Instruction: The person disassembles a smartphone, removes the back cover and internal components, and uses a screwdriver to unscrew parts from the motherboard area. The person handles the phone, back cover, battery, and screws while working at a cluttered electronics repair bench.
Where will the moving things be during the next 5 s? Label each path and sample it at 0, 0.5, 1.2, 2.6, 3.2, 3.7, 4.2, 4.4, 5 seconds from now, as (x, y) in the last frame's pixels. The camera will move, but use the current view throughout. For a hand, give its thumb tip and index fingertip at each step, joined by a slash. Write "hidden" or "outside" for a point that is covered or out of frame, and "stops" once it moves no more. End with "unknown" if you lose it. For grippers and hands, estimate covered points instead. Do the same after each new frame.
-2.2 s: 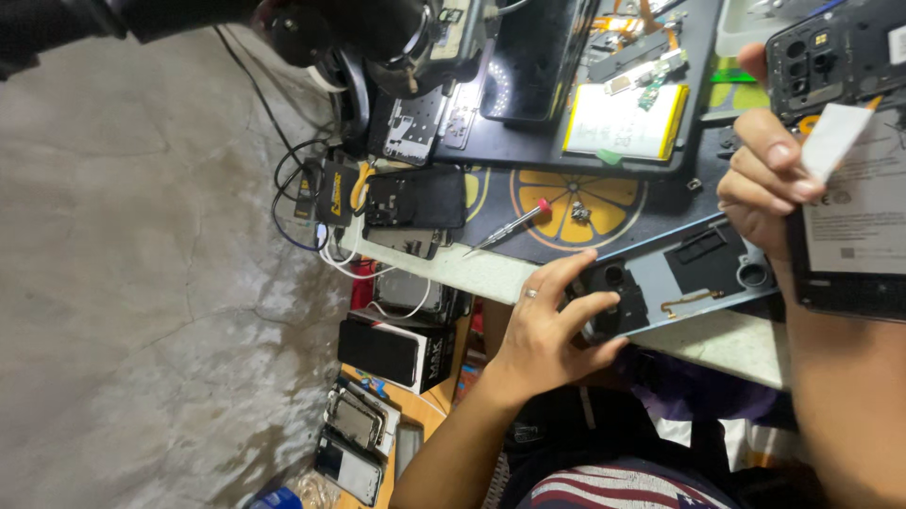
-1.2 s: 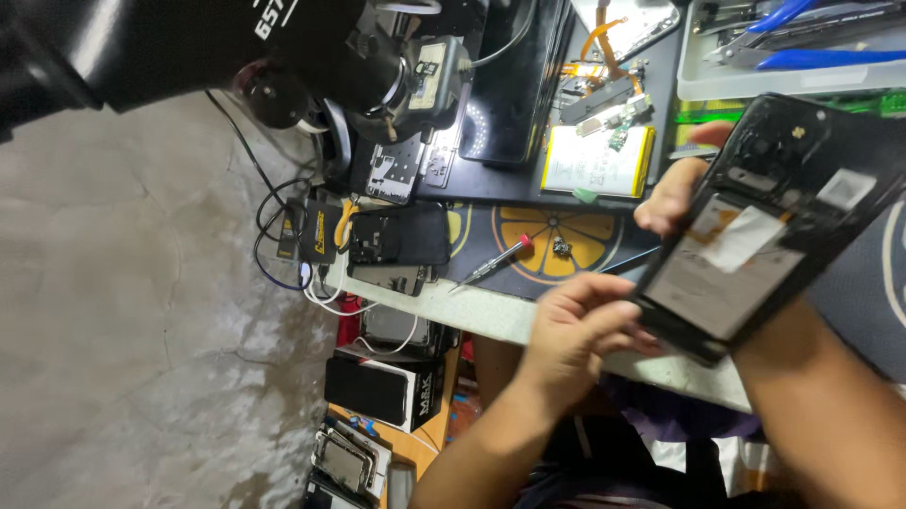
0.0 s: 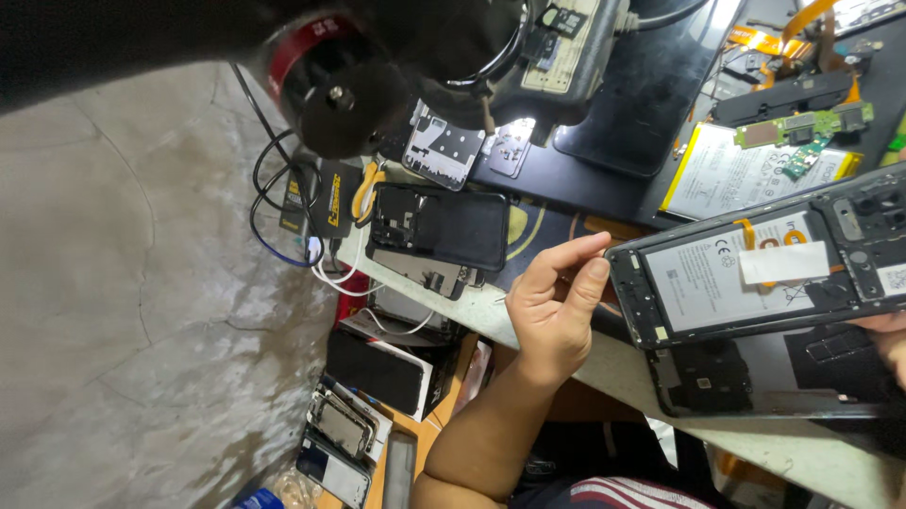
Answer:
black opened smartphone body: (776, 259) (788, 256) (778, 254) outside (780, 382) (808, 411) stops
light blue phone back cover: (779, 370) (779, 370) (779, 370) (764, 407) (598, 384) (766, 367) (760, 346) (765, 346) (792, 367)
left hand: (604, 265)/(600, 239) (609, 260)/(600, 235) (603, 258)/(601, 237) (664, 352)/(658, 349) (509, 351)/(503, 351) (648, 358)/(648, 354) (665, 374)/(656, 356) (668, 371)/(661, 359) (726, 455)/(730, 376)
right hand: (895, 233)/(857, 190) outside/(902, 176) outside outside (798, 368)/(816, 311) (861, 385)/(878, 304) (841, 347)/(854, 277) (838, 346)/(857, 278) (877, 385)/(898, 310)

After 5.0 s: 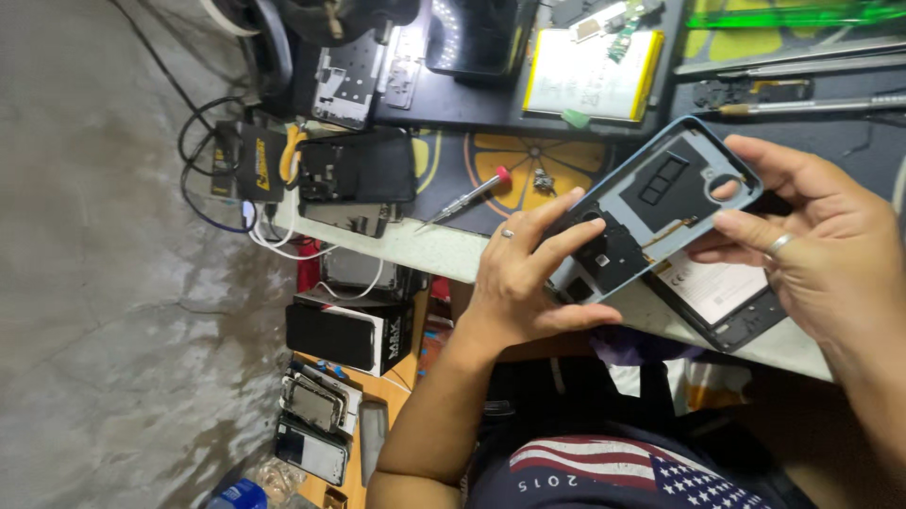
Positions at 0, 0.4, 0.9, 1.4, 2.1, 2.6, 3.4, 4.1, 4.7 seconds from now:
black opened smartphone body: (699, 269) (699, 269) (682, 261) (680, 250) (680, 253) (676, 251) (666, 252) (674, 291) (676, 302)
light blue phone back cover: (648, 212) (536, 187) (505, 223) (314, 110) (328, 78) (299, 80) (346, 78) (354, 80) (354, 80)
left hand: (612, 304)/(590, 222) (525, 268)/(496, 203) (504, 295)/(462, 242) (341, 177)/(290, 143) (343, 99)/(311, 69) (310, 88)/(292, 70) (380, 83)/(327, 49) (594, 278)/(596, 256) (590, 261)/(595, 243)
right hand: (724, 217)/(730, 150) (706, 288)/(728, 196) (672, 314)/(689, 243) (666, 311)/(691, 241) (664, 308)/(688, 240) (664, 311)/(683, 237) (662, 317)/(693, 213) (690, 304)/(694, 215) (686, 316)/(705, 212)

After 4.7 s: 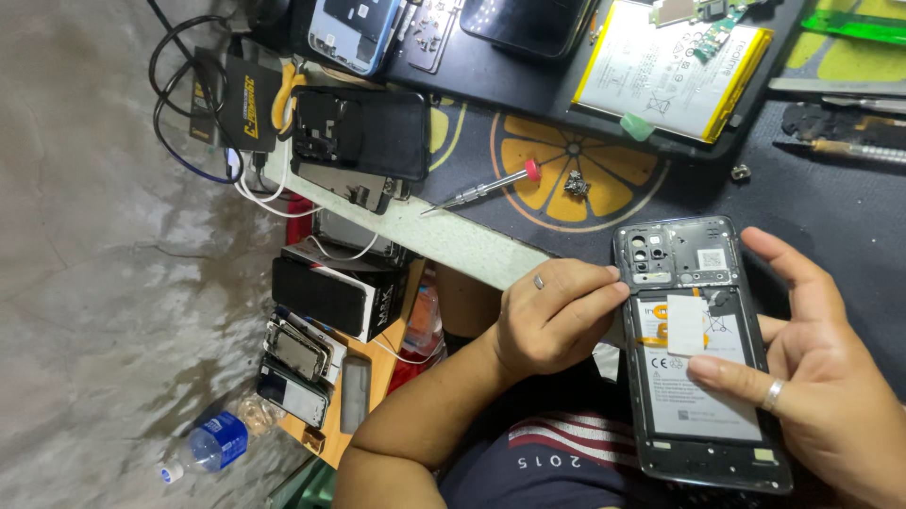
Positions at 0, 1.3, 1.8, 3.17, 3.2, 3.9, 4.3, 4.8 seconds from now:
black opened smartphone body: (698, 348) (706, 329) (702, 329) (691, 313) (695, 312) (720, 302) (733, 299) (708, 306)
red-capped precision screwdriver: (486, 188) (486, 188) (486, 188) (486, 188) (486, 188) (486, 188) (513, 180) (497, 251)
left hand: (609, 294)/(620, 283) (609, 314)/(634, 295) (611, 314)/(625, 296) (599, 307)/(617, 295) (600, 306)/(617, 295) (589, 301)/(614, 293) (500, 208)/(510, 169) (505, 275)/(512, 271)
right hand: (706, 366)/(751, 248) (720, 352)/(758, 275) (719, 351)/(759, 283) (665, 359)/(739, 278) (663, 361)/(741, 277) (689, 363)/(772, 269) (723, 363)/(760, 269) (764, 363)/(726, 320)

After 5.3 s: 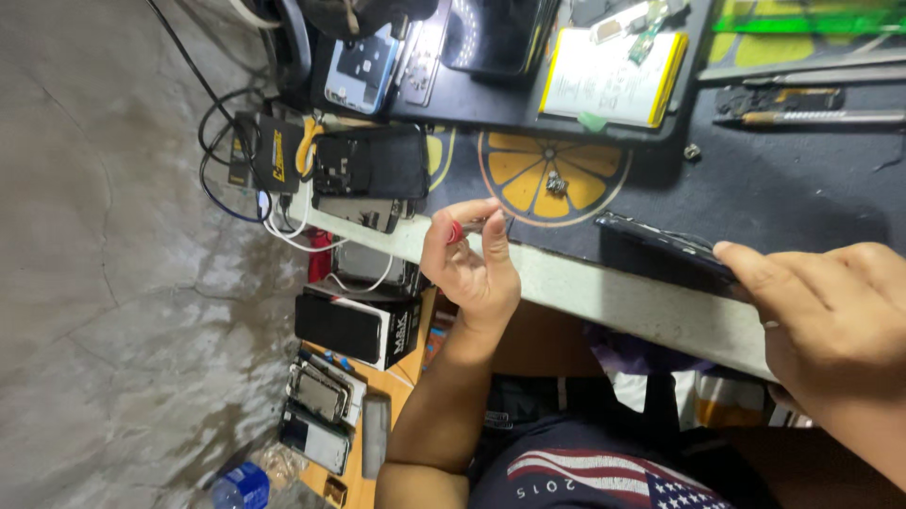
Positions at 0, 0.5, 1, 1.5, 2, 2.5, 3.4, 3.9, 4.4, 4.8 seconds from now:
black opened smartphone body: (705, 257) (716, 278) (688, 283) (689, 259) (666, 273) stops
red-capped precision screwdriver: (476, 226) (489, 224) (490, 228) (488, 229) (490, 231) (495, 232) (491, 229) (499, 228) (491, 227) (490, 230)
left hand: (494, 219)/(442, 213) (511, 219)/(461, 204) (510, 219)/(460, 208) (508, 220)/(462, 214) (507, 224)/(459, 218) (511, 225)/(461, 220) (510, 223)/(462, 217) (512, 221)/(482, 207) (504, 224)/(456, 214) (507, 224)/(460, 212)
right hand: (775, 288)/(730, 252) (756, 332)/(716, 277) (710, 348)/(684, 288) (708, 330)/(682, 266) (680, 251)/(690, 207) (711, 224)/(723, 233) (699, 324)/(675, 315) (628, 234)/(623, 215) (634, 202)/(631, 200) (651, 220)/(648, 226)

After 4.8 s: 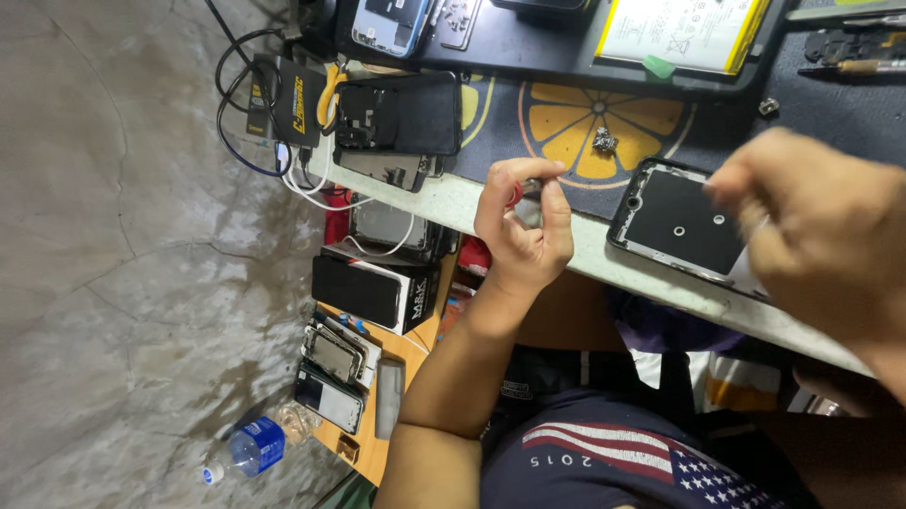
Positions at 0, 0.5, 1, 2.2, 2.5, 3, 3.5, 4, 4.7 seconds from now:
black opened smartphone body: (733, 235) (733, 235) (802, 232) (819, 229) stops
red-capped precision screwdriver: (529, 188) (534, 181) (527, 181) (524, 173) (525, 179) (656, 184) (664, 181) (692, 194) (735, 166)
left hand: (551, 181)/(504, 162) (551, 175)/(535, 155) (554, 177)/(491, 161) (553, 170)/(484, 153) (551, 176)/(487, 160) (671, 182)/(669, 149) (680, 184)/(651, 153) (704, 191)/(699, 172) (723, 171)/(742, 133)
right hand: (728, 178)/(724, 185) (683, 371)/(686, 372) (747, 287)/(738, 229) (895, 226)/outside outside (740, 258)/(698, 202) (734, 257)/(696, 199) (740, 255)/(705, 193) (724, 259)/(719, 196)

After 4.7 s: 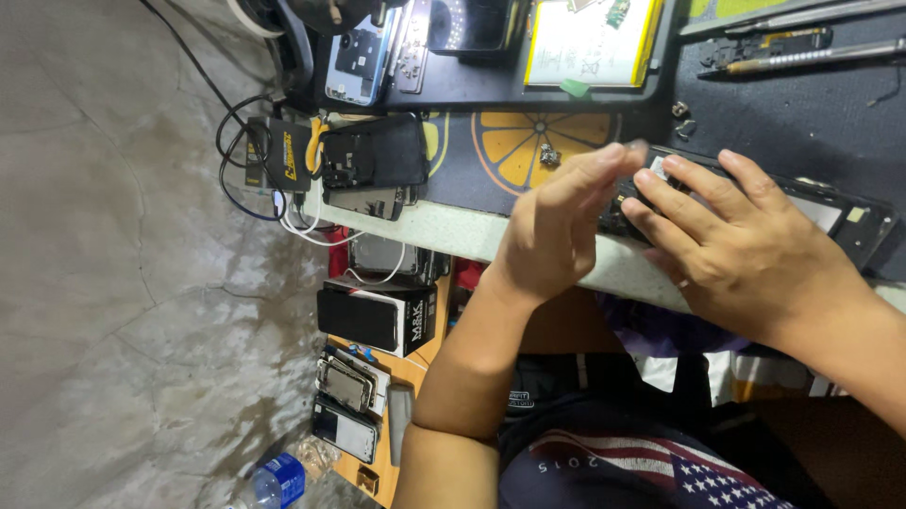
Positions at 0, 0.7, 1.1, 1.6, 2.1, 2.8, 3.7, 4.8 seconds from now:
red-capped precision screwdriver: (617, 173) (588, 181) (583, 180) (584, 177) (585, 182) (587, 185) (561, 183) (580, 180)
left hand: (618, 177)/(605, 147) (632, 190)/(565, 156) (605, 196)/(564, 164) (593, 187)/(562, 157) (614, 185)/(565, 163) (617, 190)/(558, 169) (593, 185)/(519, 176) (600, 183)/(554, 164)
right hand: (649, 252)/(632, 198) (652, 251)/(635, 197) (670, 245)/(632, 198) (669, 251)/(632, 198) (656, 260)/(634, 203) (660, 252)/(635, 199) (668, 248)/(636, 202) (667, 249)/(634, 200)

